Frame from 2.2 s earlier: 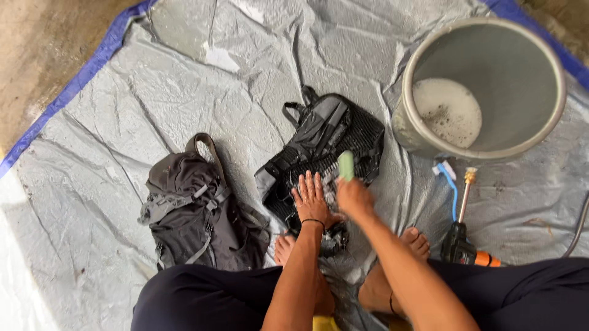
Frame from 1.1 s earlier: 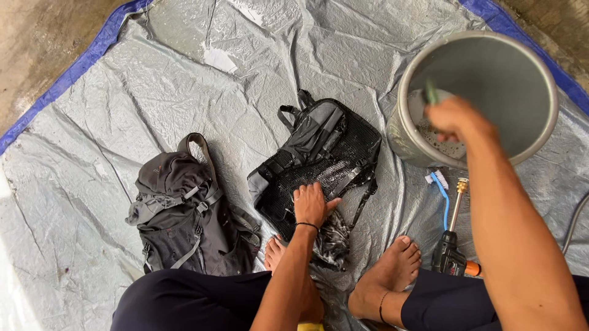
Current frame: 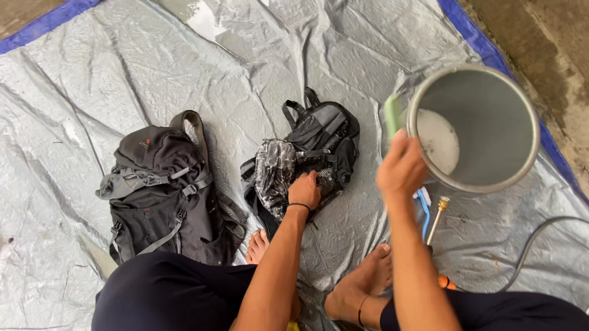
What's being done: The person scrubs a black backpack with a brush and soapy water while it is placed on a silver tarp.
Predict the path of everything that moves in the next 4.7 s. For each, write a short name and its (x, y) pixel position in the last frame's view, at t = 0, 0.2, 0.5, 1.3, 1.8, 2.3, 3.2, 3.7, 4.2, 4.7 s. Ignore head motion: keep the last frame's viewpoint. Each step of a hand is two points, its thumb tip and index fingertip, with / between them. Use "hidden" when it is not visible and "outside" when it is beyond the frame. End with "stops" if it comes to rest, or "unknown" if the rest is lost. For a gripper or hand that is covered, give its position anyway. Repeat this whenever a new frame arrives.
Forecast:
green scrub brush: (394, 118) (347, 170) (355, 153) (332, 184) (350, 174) (325, 182) (359, 160) (325, 185) (348, 174) (317, 196)
left hand: (321, 192)/(318, 180) (325, 191)/(317, 184) (328, 187)/(319, 185) (324, 188)/(322, 191) (315, 179)/(324, 155) (319, 195)/(321, 184) (315, 195)/(320, 174) (318, 196)/(317, 186) (324, 201)/(318, 175) (318, 221)/(297, 175)
right hand: (402, 134)/(397, 149) (352, 183)/(357, 190) (352, 164)/(366, 173) (329, 197)/(344, 194) (347, 183)/(359, 192) (323, 195)/(333, 200) (356, 173)/(369, 180) (324, 198)/(337, 198) (344, 182)/(352, 193) (313, 210)/(329, 208)

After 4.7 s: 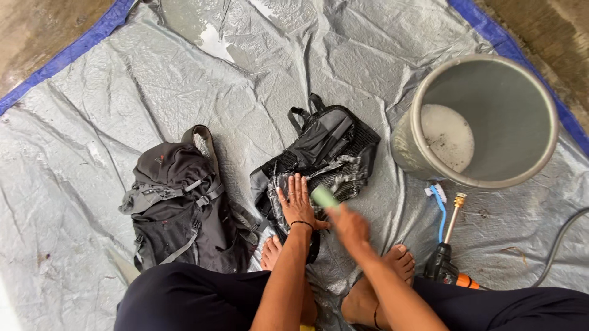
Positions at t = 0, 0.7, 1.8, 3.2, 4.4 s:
green scrub brush: (326, 199) (406, 86) (428, 124) (344, 176) (337, 208)
left hand: (329, 224)/(305, 180) (302, 179)/(279, 181) (351, 187)/(342, 187) (336, 180)/(332, 167) (330, 196)/(346, 166)
right hand: (322, 213)/(339, 211) (409, 116)/(401, 130) (433, 137)/(429, 133) (344, 187)/(356, 178) (333, 219)/(344, 220)

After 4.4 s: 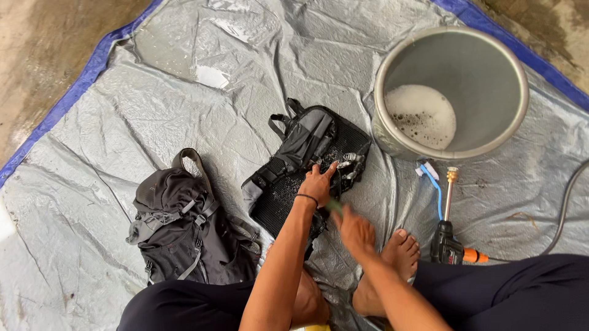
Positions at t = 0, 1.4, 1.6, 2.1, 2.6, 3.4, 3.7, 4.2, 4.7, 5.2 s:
green scrub brush: (335, 207) (337, 211) (339, 202) (349, 190) (333, 222) (333, 213) (338, 208) (340, 210) (353, 196) (344, 214)
left hand: (326, 196)/(337, 164) (333, 195)/(340, 173) (335, 192)/(336, 173) (330, 187)/(325, 169) (339, 188)/(342, 172) (344, 191)/(345, 178) (341, 190)/(343, 174) stops
right hand: (332, 218)/(344, 218) (336, 215)/(342, 223) (342, 207)/(349, 224) (348, 205)/(364, 204) (328, 232)/(342, 239) (330, 229)/(339, 230) (335, 216)/(347, 217) (332, 219)/(341, 225) (353, 195)/(363, 200) (341, 216)/(350, 224)

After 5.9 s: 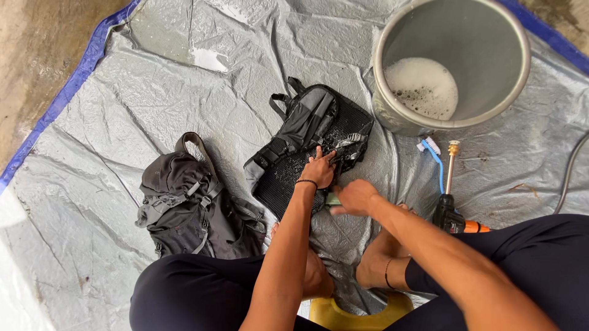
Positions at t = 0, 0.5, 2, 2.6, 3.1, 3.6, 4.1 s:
green scrub brush: (333, 199) (349, 164) (340, 181) (340, 193) (346, 172) (339, 163) hidden
left hand: (337, 167)/(338, 150) (333, 170)/(338, 144) (330, 171)/(340, 144) (332, 175)/(341, 149) (329, 175)/(341, 151) (325, 165)/(327, 144) (330, 152)/(330, 145)
right hand: (330, 220)/(340, 196) (352, 177)/(367, 168) (335, 193)/(343, 204) (340, 204)/(358, 206) (349, 183)/(370, 185) (332, 173)/(338, 196) (334, 156)/(332, 178)

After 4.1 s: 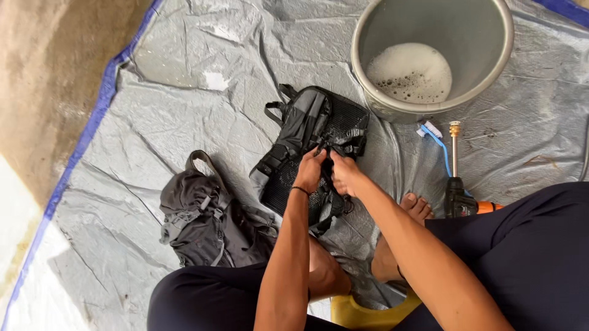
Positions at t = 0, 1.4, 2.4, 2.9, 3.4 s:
green scrub brush: hidden (300, 152) (319, 199) (329, 185) (323, 174)
left hand: (328, 148)/(329, 141) (291, 126)/(301, 127) (282, 125)/(300, 126) (317, 160)/(311, 155) (306, 139)/(303, 139)
right hand: (332, 151)/(333, 173) (297, 170)/(307, 186) (320, 212)/(338, 212) (326, 200)/(341, 200) (326, 181)/(340, 192)

